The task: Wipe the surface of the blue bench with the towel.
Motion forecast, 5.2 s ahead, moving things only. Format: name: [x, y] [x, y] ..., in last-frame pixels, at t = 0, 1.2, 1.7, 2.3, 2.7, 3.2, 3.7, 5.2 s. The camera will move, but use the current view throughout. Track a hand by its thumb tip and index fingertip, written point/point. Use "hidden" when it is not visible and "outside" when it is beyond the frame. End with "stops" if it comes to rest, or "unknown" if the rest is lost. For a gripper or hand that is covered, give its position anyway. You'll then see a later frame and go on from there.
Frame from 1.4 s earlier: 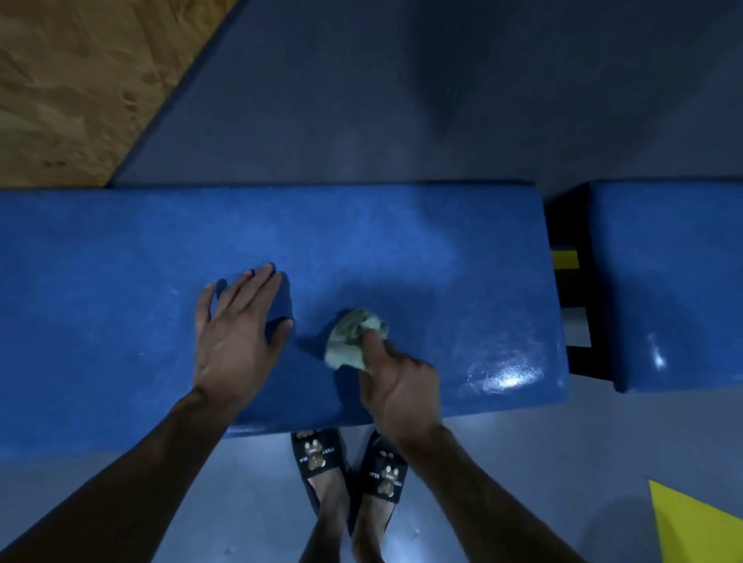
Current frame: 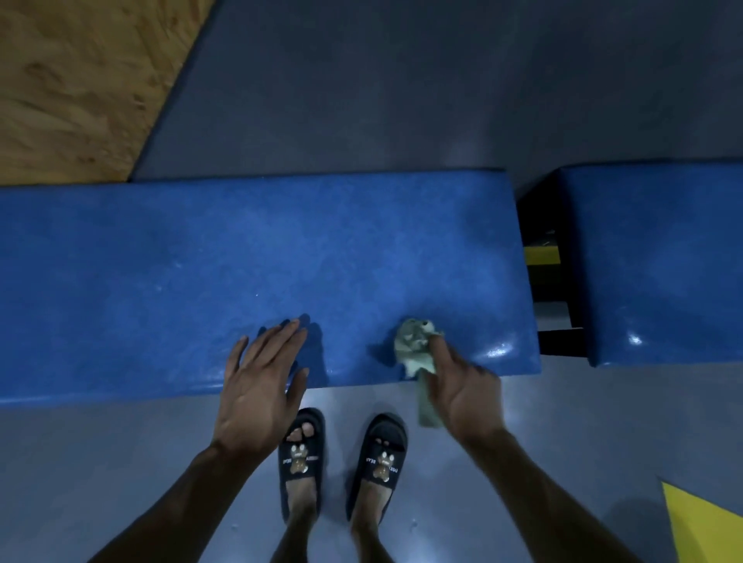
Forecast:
pale green towel: [417, 354] [330, 351] [404, 339] [351, 345] [230, 352] [280, 338] [290, 346] [320, 321]
left hand: [302, 368]/[299, 333] [228, 382]/[227, 342] [196, 378]/[200, 337] [164, 379]/[171, 340] [149, 376]/[157, 339] [121, 373]/[132, 337] [89, 372]/[105, 334] [56, 353]/[73, 317]
right hand: [426, 368]/[433, 343] [327, 365]/[340, 337] [411, 329]/[429, 311] [354, 342]/[368, 322] [234, 375]/[235, 343] [277, 346]/[292, 320] [291, 344]/[306, 328] [325, 326]/[334, 293]

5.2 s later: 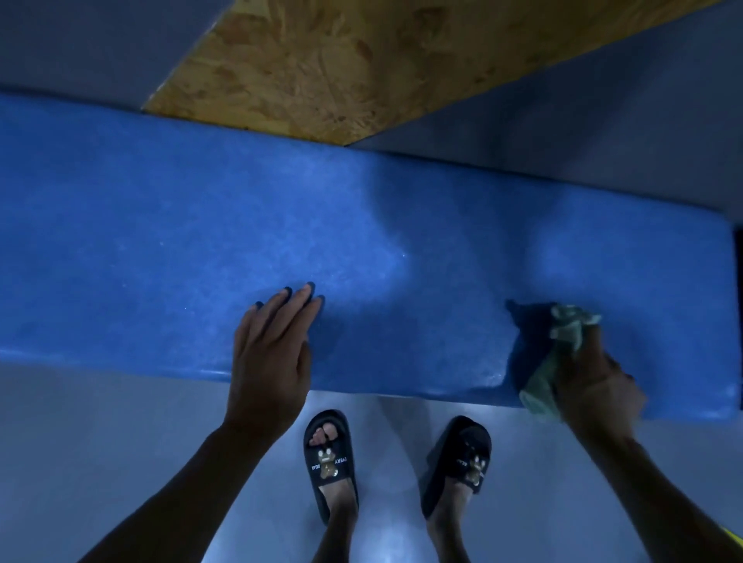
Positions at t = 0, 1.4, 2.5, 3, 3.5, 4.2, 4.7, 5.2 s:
pale green towel: [561, 345] [532, 288] [373, 225] [465, 179] [525, 197] [513, 196] [446, 188] [306, 178]
left hand: [296, 336]/[313, 297] [345, 312]/[332, 261] [347, 325]/[343, 243] [349, 316]/[345, 231] [346, 313]/[341, 232] [349, 314]/[342, 234] [343, 298]/[339, 227] [274, 267]/[268, 219]
right hand: [568, 351]/[589, 321] [545, 284]/[562, 257] [388, 241]/[386, 208] [475, 183]/[484, 155] [540, 196]/[544, 187] [524, 196]/[532, 178] [460, 189]/[468, 181] [320, 188]/[319, 165]

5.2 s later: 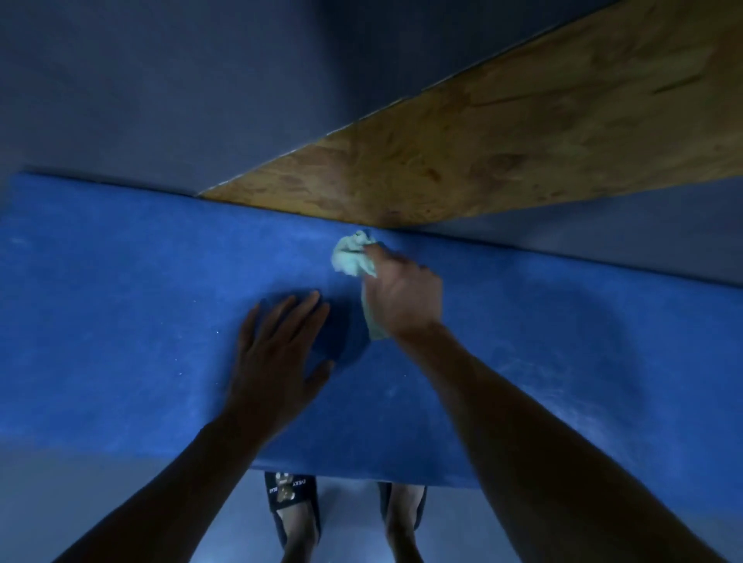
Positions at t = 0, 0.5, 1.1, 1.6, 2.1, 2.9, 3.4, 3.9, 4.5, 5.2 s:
pale green towel: [358, 266] [367, 240] [353, 240] [441, 276] [323, 272] [417, 303] [291, 320] [372, 329] [433, 385] [433, 422]
left hand: [328, 361]/[320, 307] [323, 356]/[315, 309] [319, 352]/[315, 307] [313, 347]/[314, 303] [256, 342]/[259, 299] [257, 341]/[261, 300] [256, 342]/[259, 297] [257, 337]/[259, 298] [240, 391]/[254, 349] [201, 421]/[227, 365]
right hand: [371, 276]/[371, 253] [384, 246]/[387, 240] [366, 253]/[371, 243] [450, 271]/[460, 252] [341, 278]/[339, 253] [428, 310]/[437, 277] [304, 340]/[307, 308] [375, 344]/[389, 314] [437, 403]/[453, 374] [443, 438]/[460, 397]

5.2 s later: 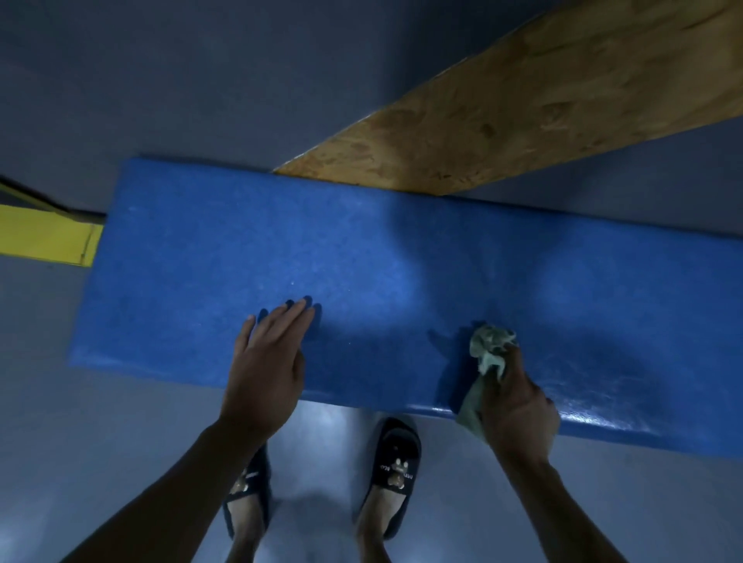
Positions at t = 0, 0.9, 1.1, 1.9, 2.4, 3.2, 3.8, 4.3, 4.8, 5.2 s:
pale green towel: [486, 362] [389, 351] [297, 345] [273, 350] [313, 351] [279, 334] [334, 343] [307, 313] [196, 277] [359, 280]
left hand: [290, 349]/[308, 306] [210, 347]/[239, 311] [207, 345]/[234, 309] [174, 339]/[203, 302] [147, 331]/[175, 299] [124, 325]/[151, 294] [124, 313]/[151, 284] [133, 311]/[156, 283] [135, 308]/[164, 280] [147, 278]/[172, 253]
right hand: [497, 375]/[512, 339] [393, 365]/[411, 340] [298, 370]/[313, 332] [285, 372]/[293, 341] [327, 358]/[329, 338] [281, 353]/[288, 320] [341, 357]/[357, 329] [319, 322]/[328, 289] [199, 296]/[210, 268] [370, 286]/[390, 259]

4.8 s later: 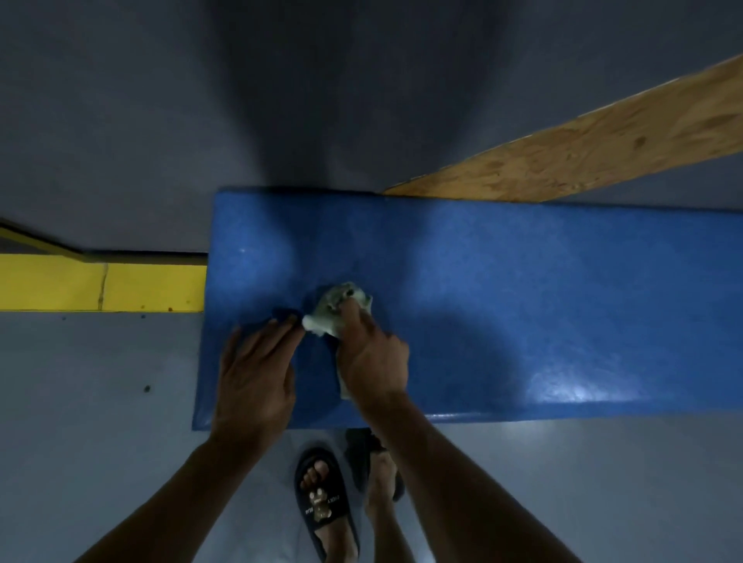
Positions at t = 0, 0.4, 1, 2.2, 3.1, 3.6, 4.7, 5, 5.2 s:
pale green towel: [334, 317] [494, 297] [488, 267] [427, 221] [425, 219] [454, 222] [339, 206] [284, 211] [356, 215]
left hand: [284, 361]/[299, 325] [294, 327]/[305, 295] [317, 303]/[314, 280] [308, 299]/[315, 280] [309, 299]/[318, 279] [311, 298]/[317, 281] [198, 284]/[211, 253] [189, 289]/[204, 256] [180, 281]/[195, 251]
right hand: [341, 337]/[349, 306] [512, 303]/[525, 274] [504, 268]/[515, 238] [437, 220]/[436, 209] [438, 218]/[440, 202] [462, 216]/[466, 200] [345, 212]/[356, 194] [297, 212]/[300, 194] [364, 212]/[375, 198]

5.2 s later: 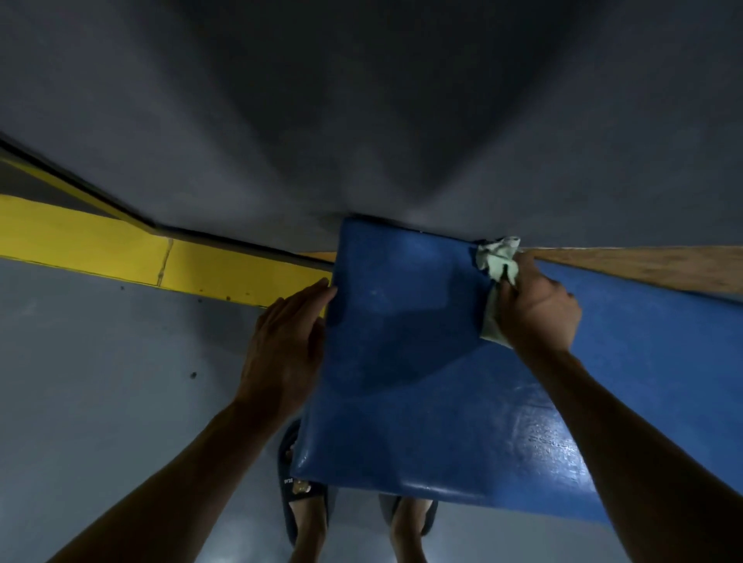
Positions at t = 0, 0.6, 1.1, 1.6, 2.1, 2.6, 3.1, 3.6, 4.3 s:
pale green towel: [496, 274] [436, 253] [321, 251] [353, 242] [474, 271] [318, 309] [477, 345] [498, 373] [507, 449]
left hand: [314, 320]/[329, 286] [293, 323]/[307, 291] [268, 322]/[281, 292] [258, 320]/[273, 289] [285, 331]/[301, 297] [303, 346]/[323, 315] [316, 353]/[332, 313] [309, 384]/[324, 344] [309, 433]/[323, 391]
right hand: [511, 276]/[521, 259] [448, 252]/[455, 230] [327, 253]/[333, 240] [372, 245]/[369, 227] [488, 280]/[496, 254] [331, 328]/[333, 303] [475, 366]/[496, 331] [508, 391]/[523, 362] [510, 479]/[530, 437]

